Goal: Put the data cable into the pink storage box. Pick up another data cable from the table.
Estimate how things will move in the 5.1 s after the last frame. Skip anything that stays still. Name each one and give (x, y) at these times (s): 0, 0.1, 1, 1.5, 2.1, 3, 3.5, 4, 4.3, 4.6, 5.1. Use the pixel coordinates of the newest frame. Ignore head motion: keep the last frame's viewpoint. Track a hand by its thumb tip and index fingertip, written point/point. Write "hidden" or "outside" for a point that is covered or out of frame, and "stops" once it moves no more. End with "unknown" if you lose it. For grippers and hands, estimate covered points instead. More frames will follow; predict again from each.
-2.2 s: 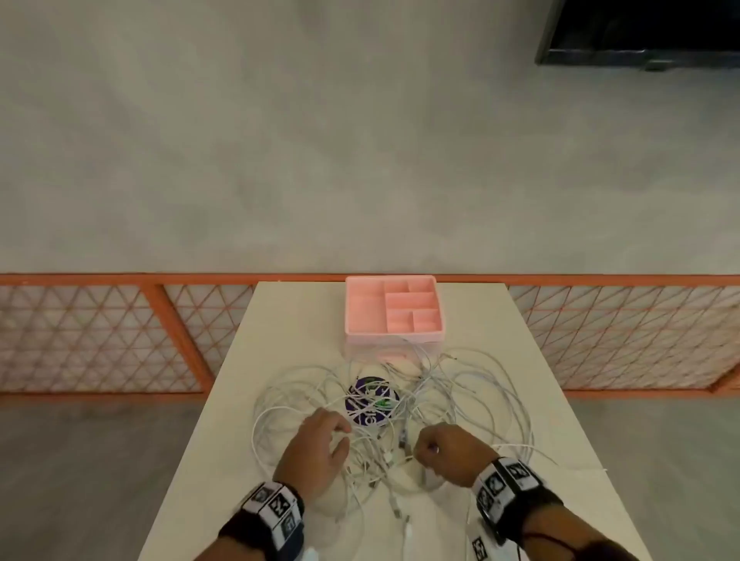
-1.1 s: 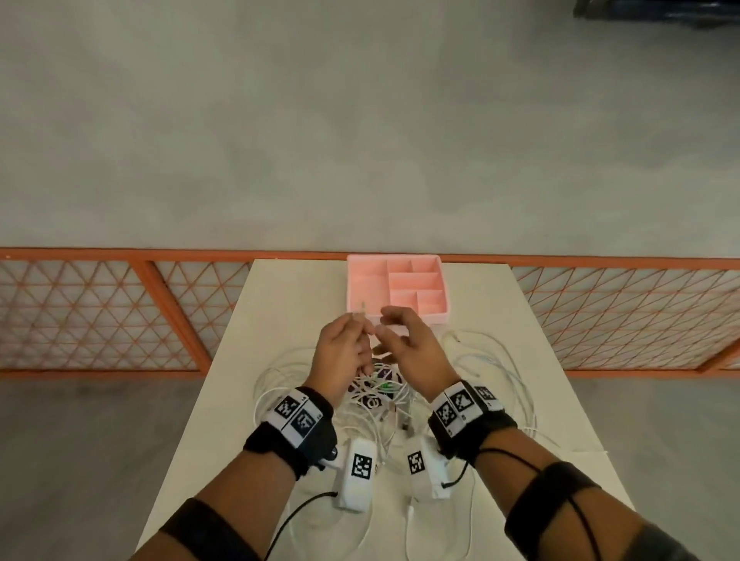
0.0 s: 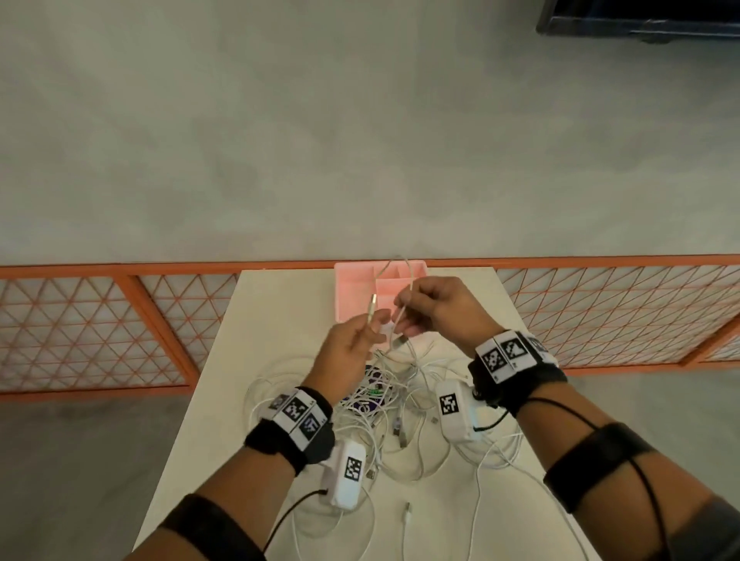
white data cable: (393, 303) (399, 298) (403, 285) (371, 287) (395, 280) (396, 411) (369, 389) (386, 361) (414, 368) (450, 422) (481, 525)
left hand: (377, 322)/(392, 316) (390, 330)/(407, 334) (400, 322)/(399, 335) (363, 291)/(362, 304) (333, 321)/(351, 333) (394, 360)/(395, 367) (368, 354)/(372, 358) (309, 317)/(328, 331) (296, 319)/(310, 338) (315, 352)/(323, 373) (380, 416)/(384, 430)
right hand: (403, 294)/(400, 306) (402, 281)/(398, 292) (418, 266)/(419, 264) (398, 327)/(402, 330) (483, 294)/(481, 299) (504, 377)/(502, 388) (372, 405)/(373, 403) (457, 374)/(458, 388) (567, 381)/(567, 394) (652, 466)/(631, 466) (638, 515)/(626, 511)

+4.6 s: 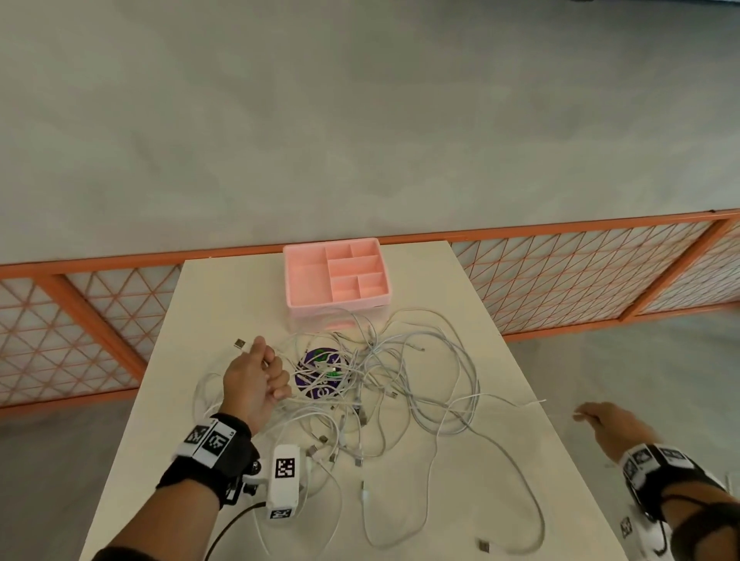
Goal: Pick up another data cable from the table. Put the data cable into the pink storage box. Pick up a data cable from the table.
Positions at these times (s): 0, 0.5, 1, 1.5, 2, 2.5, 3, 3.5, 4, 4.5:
white data cable: (405, 396) (439, 489) (383, 494) (374, 475) (348, 380) (331, 352) (353, 366) (313, 364) (326, 373) (292, 358)
left hand: (260, 340)/(269, 361) (334, 398)/(337, 412) (343, 412)/(347, 431) (373, 420)/(387, 447) (319, 374)/(331, 375) (325, 344)/(338, 351) (294, 340)/(309, 351) (290, 345)/(306, 347) (248, 334)/(264, 336) (274, 329)/(290, 328)
right hand: (589, 414)/(571, 416) (579, 459)/(569, 456) (430, 465)/(408, 466) (384, 417)/(381, 421) (378, 381)/(367, 377) (345, 354)/(344, 367) (428, 382)/(419, 390) (340, 375)/(339, 392) (406, 397)/(400, 407) (356, 366)/(322, 371)

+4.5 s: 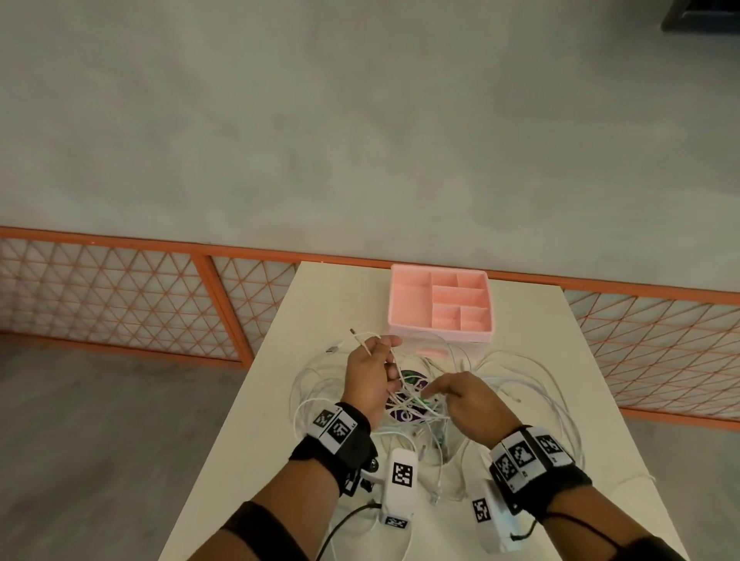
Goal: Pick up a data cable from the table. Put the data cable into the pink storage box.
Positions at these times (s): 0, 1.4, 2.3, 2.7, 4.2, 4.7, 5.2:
white data cable: (395, 376) (412, 395) (417, 360) (420, 369) (403, 445) (409, 443) (411, 447)
white data cable: hidden (425, 366) (420, 363) (425, 372) (408, 452) (415, 450) (417, 455)
left hand: (384, 344)/(399, 347) (418, 359)/(420, 386) (423, 345)/(438, 351) (326, 289)/(338, 294) (401, 396)/(413, 410) (411, 390)/(422, 404) (413, 392)/(424, 406)
right hand: (457, 401)/(421, 396) (417, 348)/(416, 354) (414, 350)/(414, 334) (525, 426)/(541, 450) (471, 445)/(463, 449) (501, 463)/(505, 450) (514, 479)/(514, 474)

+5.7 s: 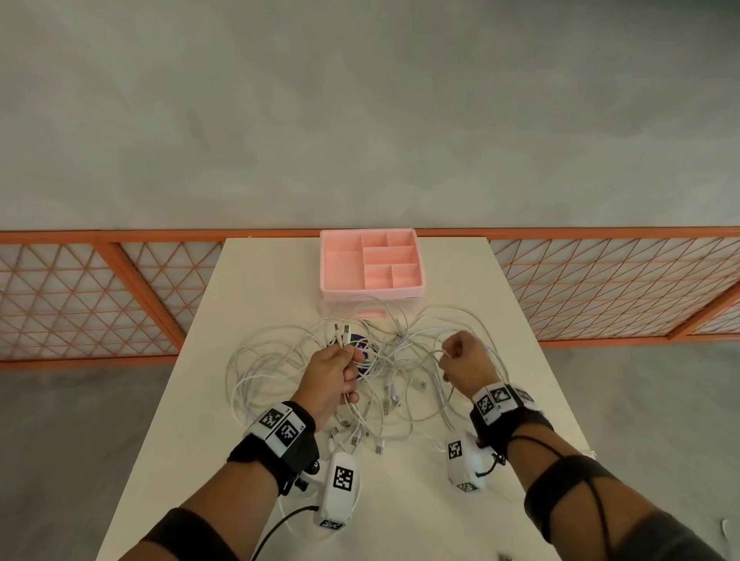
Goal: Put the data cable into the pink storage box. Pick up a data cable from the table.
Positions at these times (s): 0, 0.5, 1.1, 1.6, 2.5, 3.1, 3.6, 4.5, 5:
white data cable: (351, 405) (350, 404) (347, 395) (365, 393) (360, 352) (357, 360) (369, 355) (370, 351) (366, 339)
white data cable: (357, 411) (356, 410) (353, 403) (372, 401) (362, 358) (361, 371) (372, 366) (374, 357) (369, 346)
white data cable: hidden hidden (430, 353) (444, 309) (379, 364) (406, 322) (411, 277) (411, 254) (361, 276)
left hand: (350, 351)/(362, 360) (348, 349)/(361, 360) (345, 343)/(357, 354) (356, 321)/(374, 333) (353, 310)/(361, 327) (371, 309)/(372, 319) (386, 305)/(391, 315) (379, 296)/(394, 306) (389, 305)/(388, 303)
right hand: (449, 362)/(446, 352) (459, 375)/(448, 361) (420, 363)/(413, 365) (441, 292)/(442, 299) (385, 374)/(389, 379) (423, 332)/(423, 344) (397, 312)/(395, 300) (426, 259)/(419, 268) (384, 289)/(382, 287)

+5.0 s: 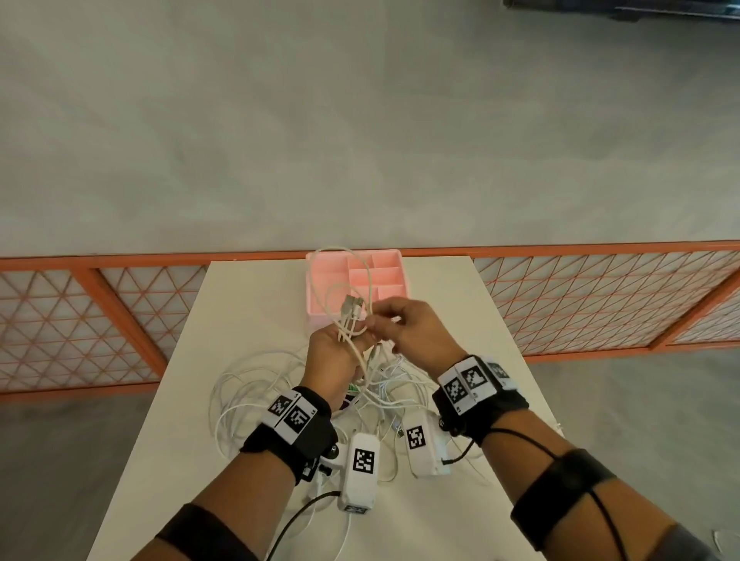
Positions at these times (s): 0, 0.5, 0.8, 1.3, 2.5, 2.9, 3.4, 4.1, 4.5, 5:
white data cable: (353, 364) (319, 362) (319, 365) (311, 367) (296, 391) (327, 360) (344, 330) (395, 263) (433, 324) (435, 332)
white data cable: (356, 372) (328, 370) (327, 373) (320, 375) (304, 396) (333, 366) (348, 336) (406, 263) (445, 330) (447, 338)
white data cable: (347, 301) (308, 334) (310, 342) (329, 366) (436, 392) (402, 407) (350, 332) (412, 251) (445, 313) (447, 321)
left hand: (375, 329)/(374, 328) (340, 315)/(335, 315) (344, 316)/(338, 317) (326, 315)/(323, 315) (265, 329)/(281, 342) (291, 285)/(306, 302) (289, 251)/(302, 263) (263, 249)/(278, 264) (363, 311)/(364, 325) (398, 351)/(389, 357)
right hand: (370, 314)/(368, 312) (377, 371)/(372, 364) (363, 394)/(361, 390) (413, 359)/(416, 361) (565, 296)/(545, 294) (551, 396)/(533, 384) (375, 366)/(381, 383) (418, 314)/(413, 357) (398, 274)/(402, 297) (385, 305)/(367, 319)

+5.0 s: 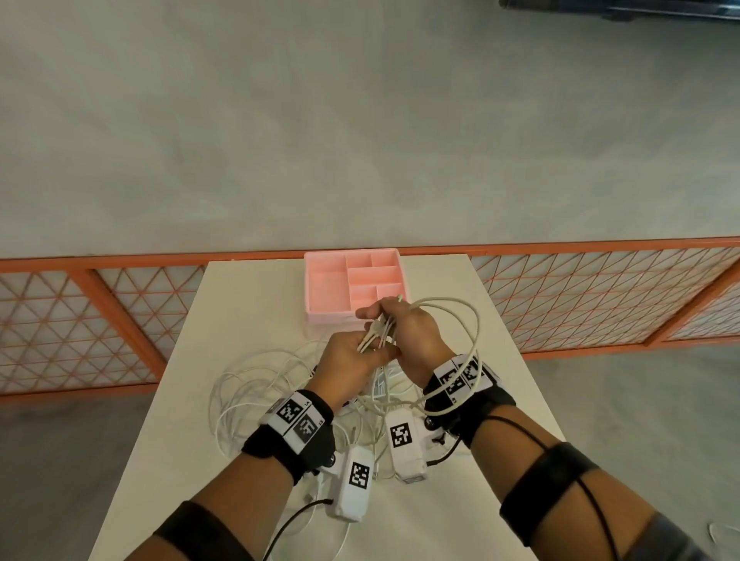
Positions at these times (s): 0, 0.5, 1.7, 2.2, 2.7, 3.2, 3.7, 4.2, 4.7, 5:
white data cable: (434, 330) (396, 325) (428, 285) (388, 395) (364, 369) (381, 387) (418, 419) (440, 483) (412, 469) (401, 444)
white data cable: (445, 335) (408, 331) (433, 274) (394, 400) (368, 373) (387, 390) (424, 422) (452, 497) (421, 476) (406, 450)
white data cable: (445, 318) (408, 313) (445, 268) (400, 400) (370, 375) (390, 389) (429, 421) (458, 501) (429, 477) (412, 454)
grey-white data cable: (502, 444) (502, 444) (502, 444) (502, 444) (502, 444) (502, 444) (502, 444) (502, 444) (509, 454) (502, 377)
left hand: (397, 349)/(389, 354) (352, 306)/(355, 315) (254, 297)/(272, 309) (314, 319)/(326, 330) (353, 325)/(365, 339) (312, 319)/(325, 332) (347, 345)/(355, 361) (374, 363)/(380, 379) (357, 348)/(364, 365) (362, 343)/(368, 360)
right hand: (384, 303)/(366, 317) (346, 341)/(337, 353) (609, 205)/(609, 210) (570, 407)/(575, 414) (354, 384)/(358, 358) (449, 409)/(463, 429) (558, 435)/(563, 446) (551, 481)/(573, 532) (526, 490)/(537, 479) (503, 409)/(509, 414)

